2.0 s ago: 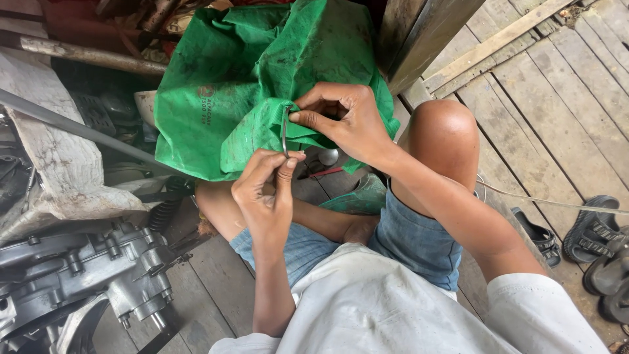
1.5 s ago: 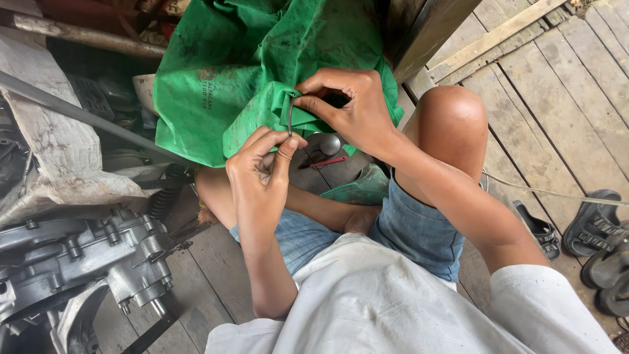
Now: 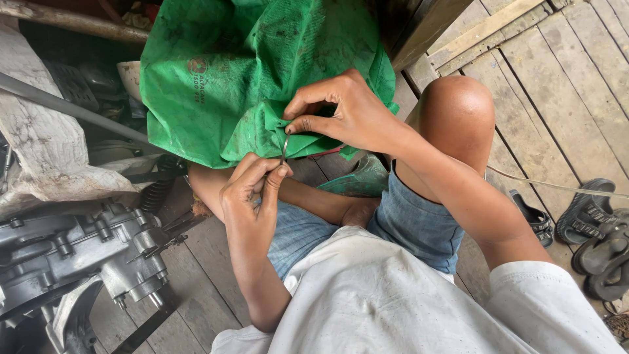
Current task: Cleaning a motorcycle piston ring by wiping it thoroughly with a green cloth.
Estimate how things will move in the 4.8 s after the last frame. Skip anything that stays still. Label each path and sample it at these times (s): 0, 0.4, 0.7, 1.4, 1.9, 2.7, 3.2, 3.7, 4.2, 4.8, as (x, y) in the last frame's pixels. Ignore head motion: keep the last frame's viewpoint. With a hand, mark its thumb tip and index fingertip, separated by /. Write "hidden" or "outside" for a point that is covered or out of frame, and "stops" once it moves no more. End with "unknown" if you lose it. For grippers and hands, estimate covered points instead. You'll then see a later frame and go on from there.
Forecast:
metal piston ring: (285, 148) (287, 167) (286, 174) (292, 154) (284, 155) (291, 139) (279, 156) (294, 115) (300, 125) (300, 139)
green cloth bag: (263, 77) (263, 83) (262, 81) (264, 81) (262, 78) (261, 77) (250, 76) (251, 79) (253, 84) (246, 89)
left hand: (280, 162)/(292, 174) (279, 179)/(288, 192) (273, 190)/(279, 193) (273, 171)/(279, 176) (267, 178)/(264, 176) (286, 164)/(287, 166) (271, 182)/(274, 187) (278, 143)/(285, 145) (262, 165)/(282, 135) (281, 165)/(279, 166)
right hand: (288, 127)/(287, 124) (297, 150)/(290, 142) (310, 117)/(306, 109) (305, 141)/(302, 137) (299, 137)/(293, 128) (298, 99)/(295, 96) (331, 76)/(328, 68) (330, 114)/(322, 99) (327, 105)/(328, 97) (318, 113)/(317, 107)

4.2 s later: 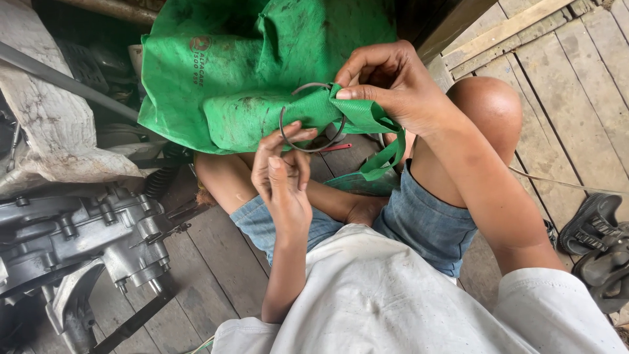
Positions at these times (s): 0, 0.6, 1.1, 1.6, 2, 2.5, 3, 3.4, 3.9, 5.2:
metal piston ring: (313, 118) (312, 132) (314, 136) (314, 132) (331, 129) (327, 133) (313, 130) (315, 106) (339, 73) outside
green cloth bag: (267, 73) (260, 78) (261, 79) (262, 79) (260, 77) (259, 78) (268, 61) (272, 47) (268, 48) (283, 50)
left hand: (273, 157)/(293, 127) (292, 158)/(290, 159) (297, 164)/(293, 162) (293, 160)/(290, 159) (340, 181)/(324, 159) (340, 184)/(321, 163) (296, 156)/(287, 142) (200, 171)/(265, 115) (289, 137)/(213, 112) (244, 124)/(255, 118)
right hand: (341, 99)/(342, 91) (331, 106)/(330, 100) (331, 108)/(330, 101) (336, 105)/(335, 98) (332, 104)/(329, 97) (332, 106)/(330, 97) (330, 105)/(329, 97) (334, 83)/(335, 78) (359, 55)/(356, 48) (410, 20)/(402, 0)

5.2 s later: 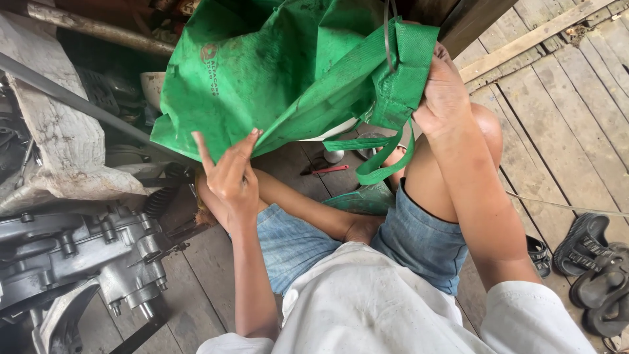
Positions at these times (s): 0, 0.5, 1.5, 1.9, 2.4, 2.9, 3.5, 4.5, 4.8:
metal piston ring: (391, 34) (401, 29) (307, 140) (307, 147) (303, 155) (295, 153) (306, 142) (301, 162) (304, 159)
green cloth bag: (287, 77) (293, 75) (285, 81) (292, 81) (280, 79) (280, 78) (273, 89) (287, 87) (290, 83)
left hand: (250, 142)/(260, 136) (239, 150)/(250, 149) (296, 163)/(292, 150) (309, 163)/(309, 154) (312, 173)/(309, 167) (303, 175)/(299, 167) (325, 162)/(326, 161) (294, 172)/(298, 182) (298, 167)/(302, 180)
right hand: (400, 51)/(392, 36) (411, 50)/(403, 33) (326, 124)/(328, 114) (324, 129)/(325, 120) (314, 131)/(313, 121) (303, 132)/(304, 121) (308, 155)/(298, 155) (316, 134)/(314, 137) (317, 127)/(315, 132)

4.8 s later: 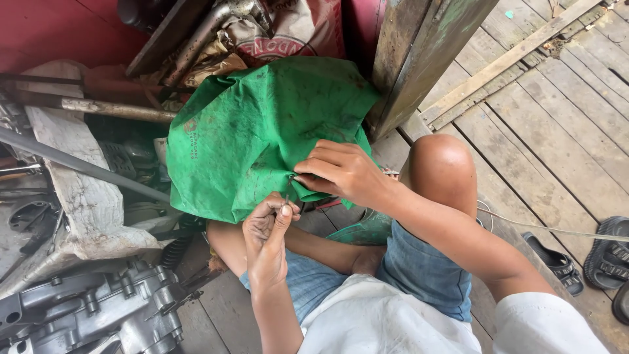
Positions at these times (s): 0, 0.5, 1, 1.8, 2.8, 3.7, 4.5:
metal piston ring: (294, 196) (293, 199) (289, 201) (281, 182) (290, 180) (286, 189) (282, 196)
left hand: (288, 204)/(294, 214) (297, 210)/(300, 217) (299, 222)/(291, 221) (277, 199)/(281, 203) (296, 195)/(302, 203) (289, 191)/(298, 196) (286, 211)/(295, 217)
right hand: (297, 167)/(296, 172) (291, 175)/(288, 177) (293, 190)/(289, 183) (292, 165)/(289, 165) (290, 164)/(288, 165) (293, 170)/(292, 172) (289, 177)/(285, 176)

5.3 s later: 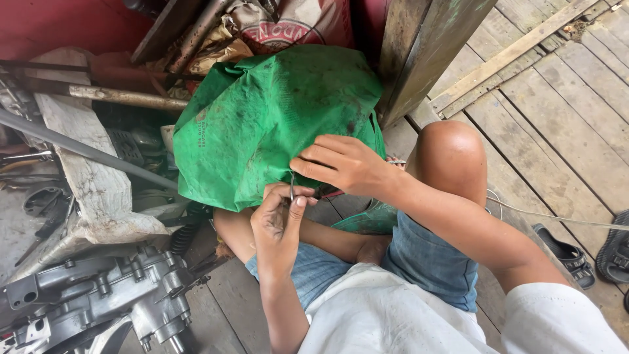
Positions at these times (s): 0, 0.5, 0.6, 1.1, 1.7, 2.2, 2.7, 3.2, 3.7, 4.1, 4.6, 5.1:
metal piston ring: (293, 187) (293, 187) (294, 185) (288, 186) (287, 192) (271, 195) (272, 201) (267, 207) (226, 209) (268, 188) (278, 188) (283, 189)
left hand: (306, 195)/(313, 193) (299, 199)/(316, 201) (297, 198)/(314, 198) (298, 205)/(310, 204) (291, 206)/(294, 204) (275, 210)/(281, 206) (263, 211)/(266, 212) (253, 211)/(259, 215) (207, 228)/(210, 228) (266, 203)/(280, 211) (276, 210)/(280, 208) (293, 209)/(298, 214)
right hand: (300, 162)/(290, 162) (293, 159)/(288, 161) (297, 160)/(289, 160) (296, 167)/(291, 159) (301, 176)/(292, 170) (283, 178)/(277, 170) (291, 180)/(279, 179) (284, 192)/(283, 186) (298, 159)/(299, 154) (292, 158)/(291, 159) (292, 175)/(291, 168) (290, 176)/(288, 168)

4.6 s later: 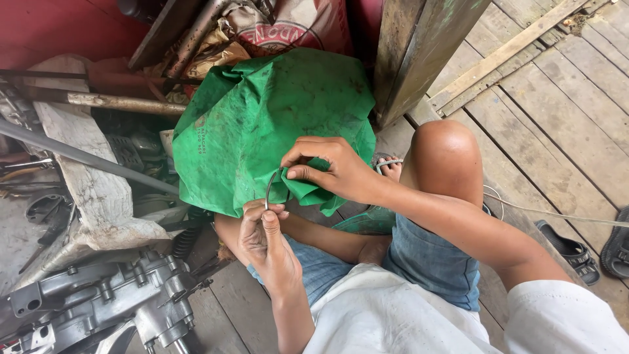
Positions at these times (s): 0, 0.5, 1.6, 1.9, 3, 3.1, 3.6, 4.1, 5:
metal piston ring: (275, 190) (280, 191) (282, 200) (282, 200) (290, 205) (290, 206) (297, 213) (291, 208) (297, 185)
left hand: (273, 212)/(278, 210) (290, 211)/(295, 216) (284, 215)/(289, 208) (289, 214)/(295, 204) (289, 221)/(298, 216) (288, 222)/(297, 218) (286, 235)/(302, 238) (289, 230)/(305, 231) (300, 201)/(320, 208)
right hand: (288, 177)/(288, 170) (287, 178)/(284, 170) (298, 186)/(283, 176) (296, 189)/(284, 180) (301, 185)/(294, 182) (305, 185)/(295, 185) (301, 194)/(299, 195) (293, 189)/(290, 184) (300, 161)/(296, 160)

